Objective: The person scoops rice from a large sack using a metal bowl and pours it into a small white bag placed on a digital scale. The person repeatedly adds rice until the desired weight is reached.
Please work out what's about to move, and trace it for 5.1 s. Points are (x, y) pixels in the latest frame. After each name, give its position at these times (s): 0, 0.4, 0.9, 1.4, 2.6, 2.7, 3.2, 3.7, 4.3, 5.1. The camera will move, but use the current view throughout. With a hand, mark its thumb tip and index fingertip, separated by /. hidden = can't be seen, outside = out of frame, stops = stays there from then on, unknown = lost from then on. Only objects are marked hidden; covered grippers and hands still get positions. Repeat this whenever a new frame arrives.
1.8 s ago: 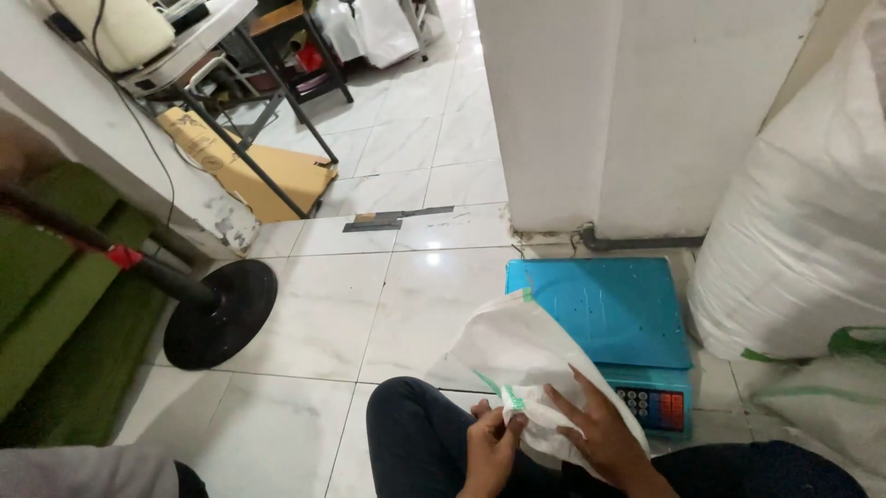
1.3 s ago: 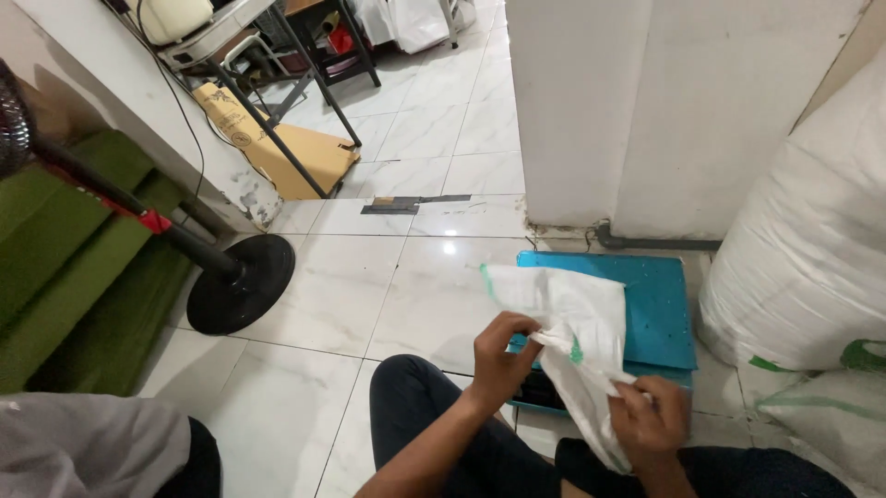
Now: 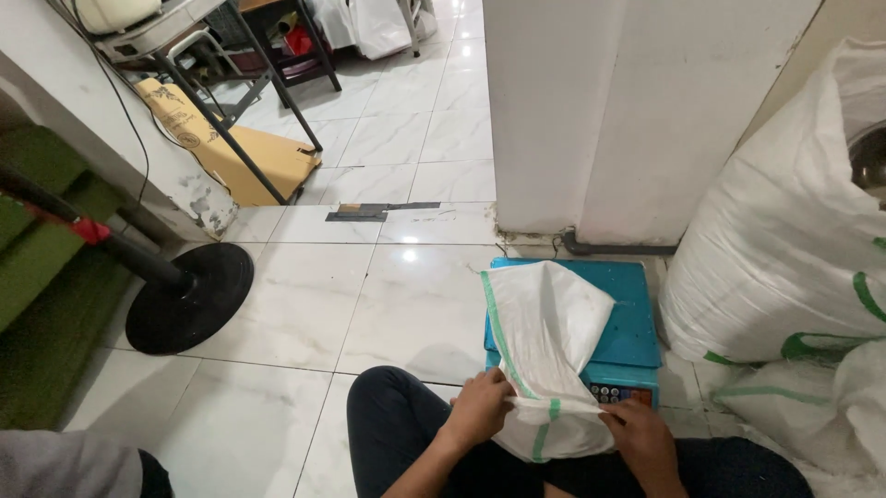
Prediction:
small white woven bag with green stripes: (547, 357) (549, 362) (569, 382) (561, 377) (578, 367) (578, 365) (564, 366) (562, 383) (575, 355) (572, 356)
left hand: (512, 405)/(511, 399) (501, 397)/(497, 391) (500, 374)/(505, 389) (493, 398)/(496, 389) (518, 390)/(525, 382) (516, 387)/(519, 379) (501, 381)/(502, 375) (491, 358)/(502, 364) (513, 395)/(518, 379) (494, 356)/(490, 329)
right hand: (602, 416)/(600, 408) (607, 409)/(604, 405) (608, 432)/(593, 429) (619, 399)/(626, 392) (690, 403)/(690, 398) (691, 402)/(693, 400) (654, 399)/(660, 387) (639, 427)/(613, 415) (687, 371)/(698, 358) (678, 365)/(692, 369)

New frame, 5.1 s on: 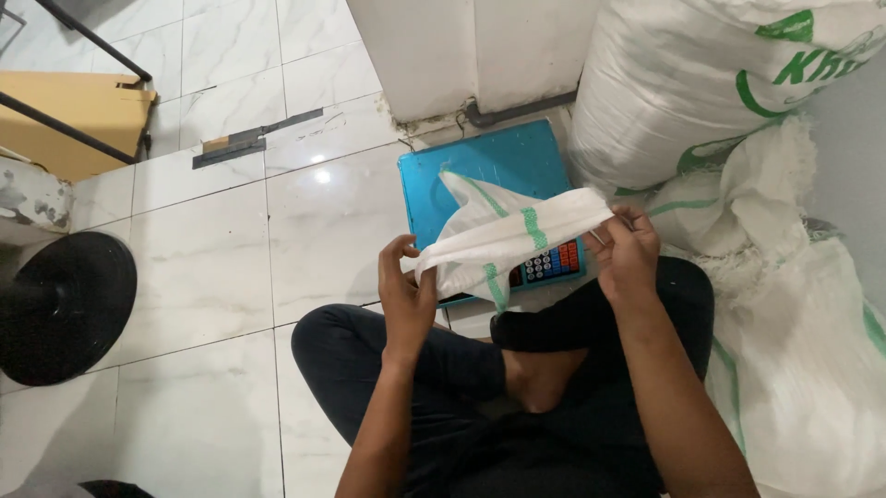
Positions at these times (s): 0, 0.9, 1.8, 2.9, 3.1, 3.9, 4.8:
small white woven bag with green stripes: (501, 238) (494, 252) (498, 267) (505, 275) (511, 271) (503, 272) (511, 280)
left hand: (423, 264)/(411, 238) (399, 289)/(405, 278) (404, 291)/(407, 291) (474, 307)/(462, 289) (477, 301)/(469, 302) (463, 293)/(453, 292) (468, 300)/(461, 299)
right hand: (600, 214)/(614, 214) (570, 239)/(583, 234) (558, 306)/(569, 286) (564, 273)/(560, 267) (565, 266)/(567, 257) (557, 273)/(551, 265) (553, 274)/(556, 273)

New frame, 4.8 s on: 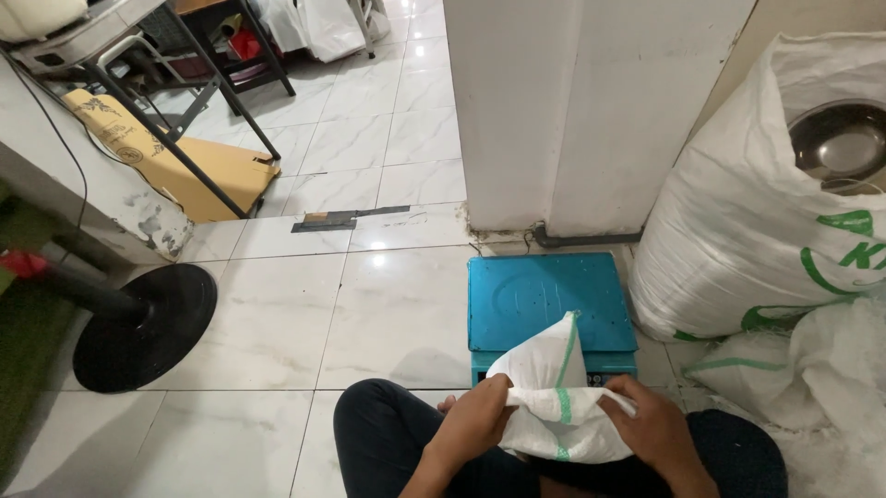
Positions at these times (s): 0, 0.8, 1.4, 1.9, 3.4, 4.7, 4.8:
small white woven bag with green stripes: (558, 394) (563, 389) (551, 421) (564, 398) (560, 394) (541, 398) (532, 394)
left hand: (514, 403)/(507, 401) (495, 398)/(489, 379) (484, 462)/(495, 463) (478, 368)/(490, 375) (479, 375)/(491, 379) (470, 361)/(479, 350) (480, 367)/(485, 351)
right hand: (601, 399)/(604, 399) (636, 395)/(640, 395) (614, 427)/(617, 437) (643, 400)/(622, 400) (637, 419)/(618, 407) (618, 391)/(610, 388) (602, 401)/(608, 399)

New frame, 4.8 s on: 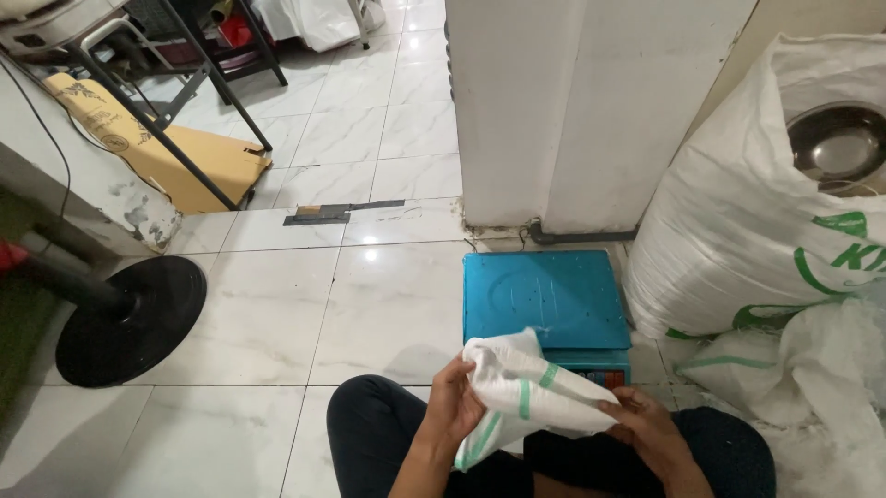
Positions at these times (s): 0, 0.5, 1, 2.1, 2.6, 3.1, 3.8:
small white woven bag with green stripes: (529, 391) (556, 376) (560, 417) (580, 387) (600, 337) (576, 305) (583, 271)
left hand: (478, 365)/(482, 348) (510, 403)/(509, 360) (506, 416)/(498, 410) (505, 397)/(533, 391) (543, 352)/(564, 302) (521, 283)/(550, 249) (553, 260)/(562, 229)
right hand: (598, 399)/(603, 396) (576, 399)/(577, 382) (631, 385)/(622, 369) (626, 365)/(625, 354) (585, 386)/(573, 307) (630, 285)/(619, 282) (864, 151)/outside

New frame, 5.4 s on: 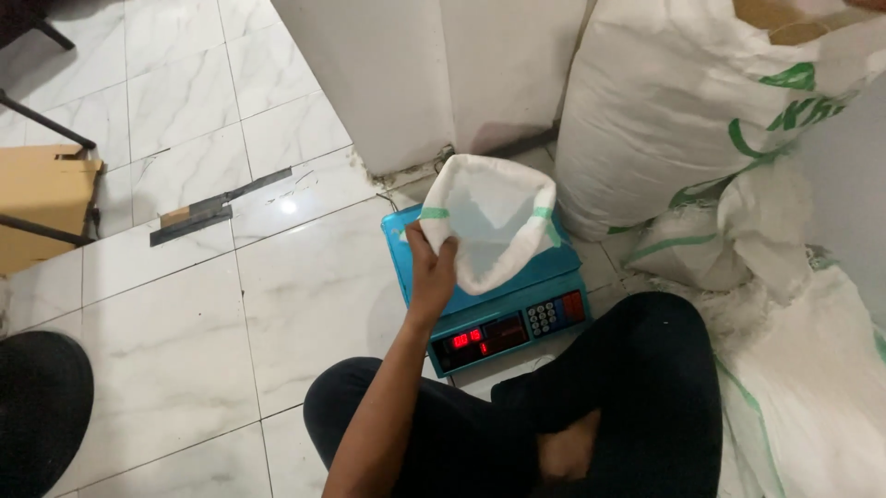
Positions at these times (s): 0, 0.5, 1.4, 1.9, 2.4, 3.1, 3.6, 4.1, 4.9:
small white woven bag with green stripes: (489, 221) (489, 228) (489, 239) (488, 236) (488, 238) (488, 237) (480, 246) (472, 261) (484, 234)
stainless steel bowl: hidden (560, 145) (548, 147) (547, 140) (542, 142) (530, 146) (497, 171) (489, 213) (553, 164)
left hand: (449, 240)/(440, 225) (440, 238)/(449, 228) (446, 242)/(454, 237) (445, 242)/(450, 238) (444, 242)/(449, 236) (443, 242)/(448, 239) (440, 242)/(448, 237) (447, 239)/(436, 246) (440, 234)/(422, 216)
right hand: outside (607, 170)/(575, 123) (548, 200)/(567, 119) (548, 193)/(573, 120) (543, 198)/(570, 111) (528, 202)/(562, 108) (515, 231)/(535, 132) (511, 207)/(514, 195) (571, 194)/(563, 179)

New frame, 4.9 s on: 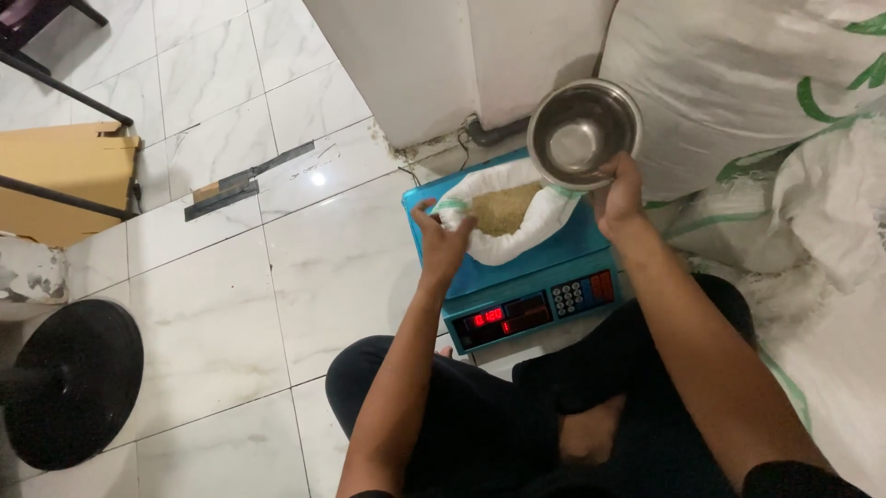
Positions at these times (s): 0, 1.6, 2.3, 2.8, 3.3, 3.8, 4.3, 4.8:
small white woven bag with green stripes: (507, 212) (501, 195) stops
stainless steel bowl: (584, 134) hidden outside outside outside (582, 128) (560, 117) (555, 115)
left hand: (460, 213)/(441, 194) (709, 34)/(752, 32) (470, 214)/(461, 185) (458, 232)/(448, 225) (475, 235)/(464, 233) (480, 227)/(472, 224) (487, 231)/(475, 223) (486, 231)/(475, 225)

